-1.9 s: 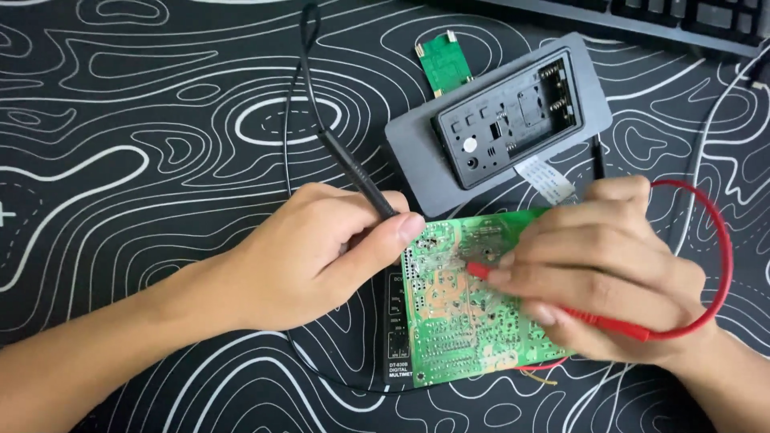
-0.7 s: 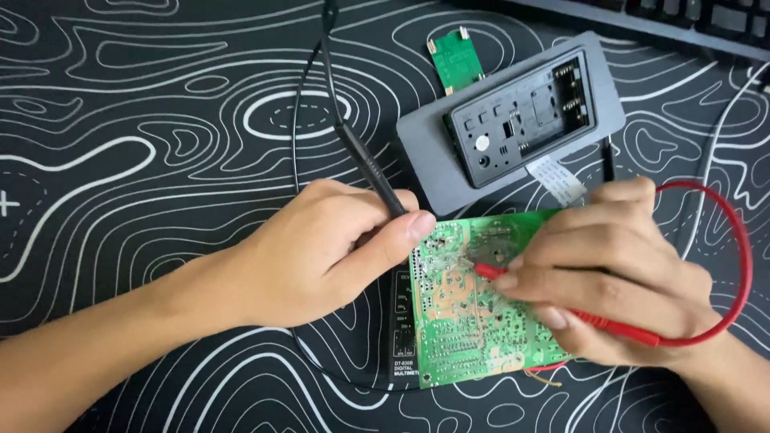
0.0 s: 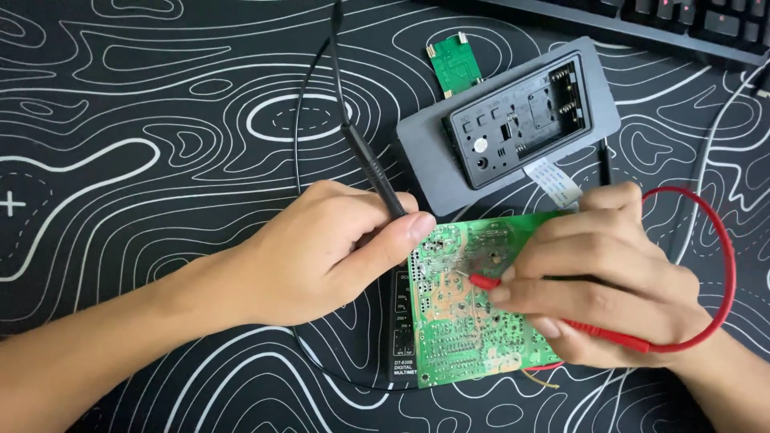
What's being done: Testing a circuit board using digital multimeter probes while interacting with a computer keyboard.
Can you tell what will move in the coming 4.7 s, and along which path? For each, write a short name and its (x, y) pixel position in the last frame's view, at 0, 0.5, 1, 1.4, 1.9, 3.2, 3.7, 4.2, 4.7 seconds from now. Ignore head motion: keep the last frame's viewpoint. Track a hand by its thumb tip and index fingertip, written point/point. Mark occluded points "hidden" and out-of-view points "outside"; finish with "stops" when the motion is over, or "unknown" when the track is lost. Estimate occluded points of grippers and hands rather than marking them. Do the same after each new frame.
left hand: (423, 225)/(362, 273) (423, 224)/(363, 272) (424, 224)/(364, 272) (423, 227)/(365, 273) (423, 225)/(360, 268) (423, 225)/(364, 271) (418, 223)/(362, 270) (422, 224)/(364, 271) (424, 229)/(343, 271)
right hand: (532, 308)/(500, 298) (529, 300)/(502, 284) (534, 296)/(504, 281) (527, 303)/(498, 292) (526, 314)/(490, 302) (529, 312)/(494, 301) stops

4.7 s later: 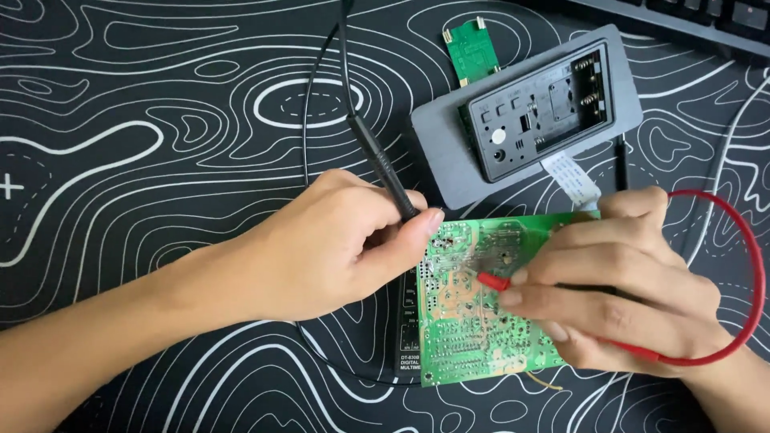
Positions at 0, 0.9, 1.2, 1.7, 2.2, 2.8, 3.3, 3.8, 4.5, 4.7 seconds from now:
right hand: (545, 304)/(512, 297) (554, 307)/(519, 290) (557, 310)/(518, 298) (551, 312)/(511, 301) (551, 314)/(512, 300) (547, 315)/(513, 306) (551, 315)/(511, 302) stops

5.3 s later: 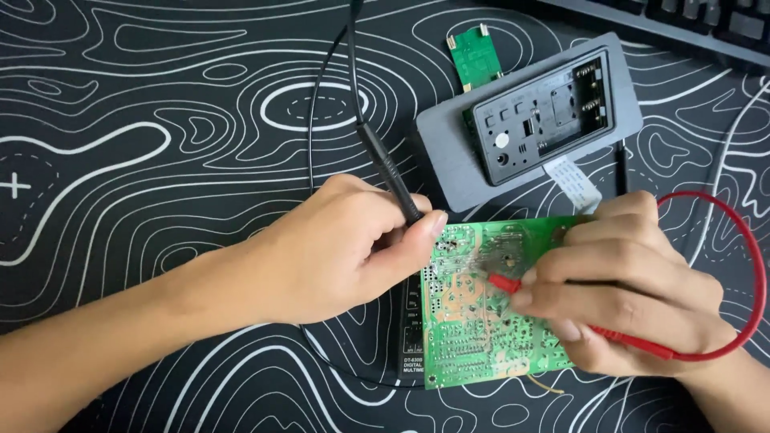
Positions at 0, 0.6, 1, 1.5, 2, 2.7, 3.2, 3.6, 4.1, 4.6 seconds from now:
red multimeter probe: (580, 320) (581, 322) (580, 319) (579, 317) (577, 321) (575, 317) (574, 312) (575, 312) (576, 297) (572, 311)
right hand: (559, 311)/(522, 297) (558, 309)/(521, 301) (551, 307)/(520, 295) (551, 307)/(519, 297) (551, 314)/(513, 301) (542, 311)/(520, 291) (532, 310)/(518, 283) (543, 313)/(518, 286) (537, 298)/(526, 268) (537, 312)/(521, 281)

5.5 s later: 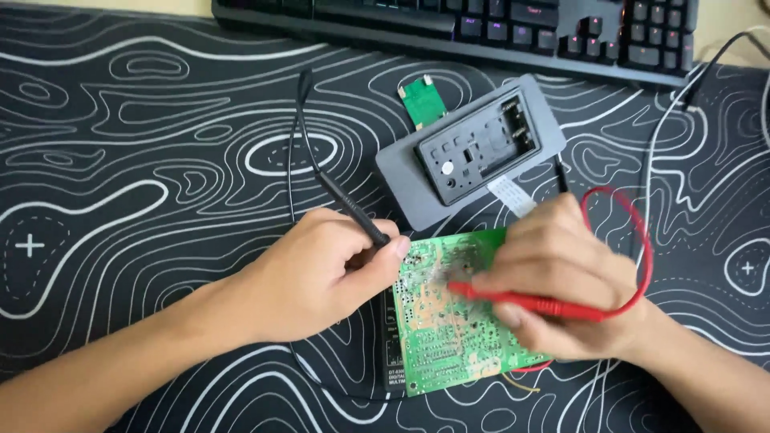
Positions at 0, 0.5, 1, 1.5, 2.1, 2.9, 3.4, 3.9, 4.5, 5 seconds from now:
black multimeter probe: (353, 209) (355, 205) (354, 209) (353, 206) (360, 197) (411, 195) (411, 195) (385, 236) (372, 200) (365, 179)
left hand: (405, 245)/(350, 283) (406, 244)/(348, 283) (407, 247)/(349, 287) (407, 246)/(349, 285) (407, 247)/(352, 290) (463, 15)/outside (515, 53)/outside outside/(467, 27) (373, 354)/(352, 385) (414, 210)/(360, 295)
right hand: (492, 304)/(476, 285) (494, 288)/(486, 267) (492, 308)/(475, 285) (493, 300)/(475, 278) (494, 297)/(482, 274) (497, 300)/(481, 277) (497, 302)/(481, 276) (497, 298)/(480, 277) (495, 297)/(480, 273) (495, 294)/(484, 270)

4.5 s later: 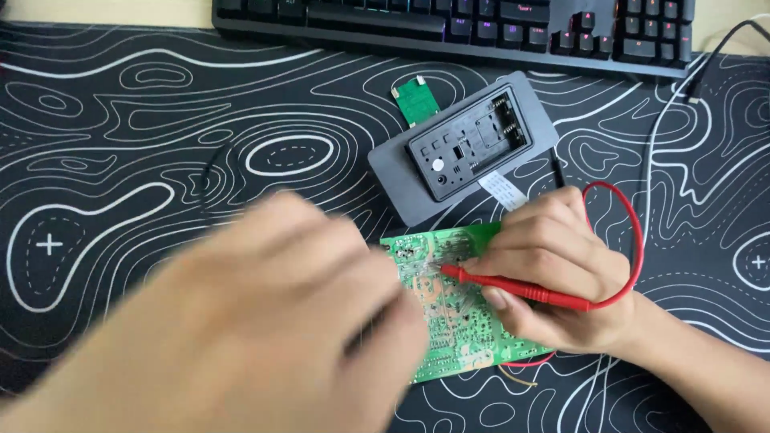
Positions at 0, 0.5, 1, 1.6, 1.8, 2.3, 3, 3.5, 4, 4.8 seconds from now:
red multimeter probe: (514, 286) (514, 286) (508, 300) (512, 286) (507, 301) (511, 287) (510, 294) (508, 292) (509, 301) (513, 286)
black multimeter probe: (365, 196) (360, 177) (356, 181) (351, 187) stops
left hand: (357, 341)/(338, 370) (402, 204)/(352, 288) (397, 213)/(337, 293) (393, 211)/(356, 284) (392, 211)/(351, 286) (390, 211)/(365, 281) stops
right hand: (482, 288)/(468, 266) (482, 286)/(473, 262) (481, 296)/(464, 276) (482, 282)/(474, 264) (482, 300)/(462, 279) (482, 283)/(470, 264) (481, 288)/(467, 273) (478, 289)/(464, 270) (479, 296)/(463, 281) (480, 283)/(472, 259)

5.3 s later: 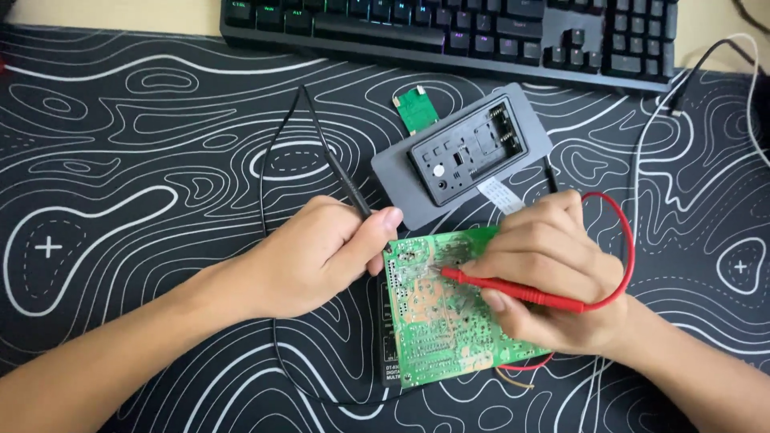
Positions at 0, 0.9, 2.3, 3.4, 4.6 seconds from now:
red multimeter probe: (510, 290) (508, 307) (508, 311) (511, 283) (513, 291)
black multimeter probe: (350, 188) (351, 188) (351, 190) (351, 189) (365, 196)
left hand: (396, 213)/(372, 286) (396, 213)/(361, 286) (398, 215)/(356, 290) (396, 215)/(361, 291) (386, 271)/(345, 296)
right hand: (480, 288)/(471, 270) (480, 304)/(462, 286) (482, 310)/(465, 291) (483, 282)/(474, 259) (485, 291)/(468, 271)

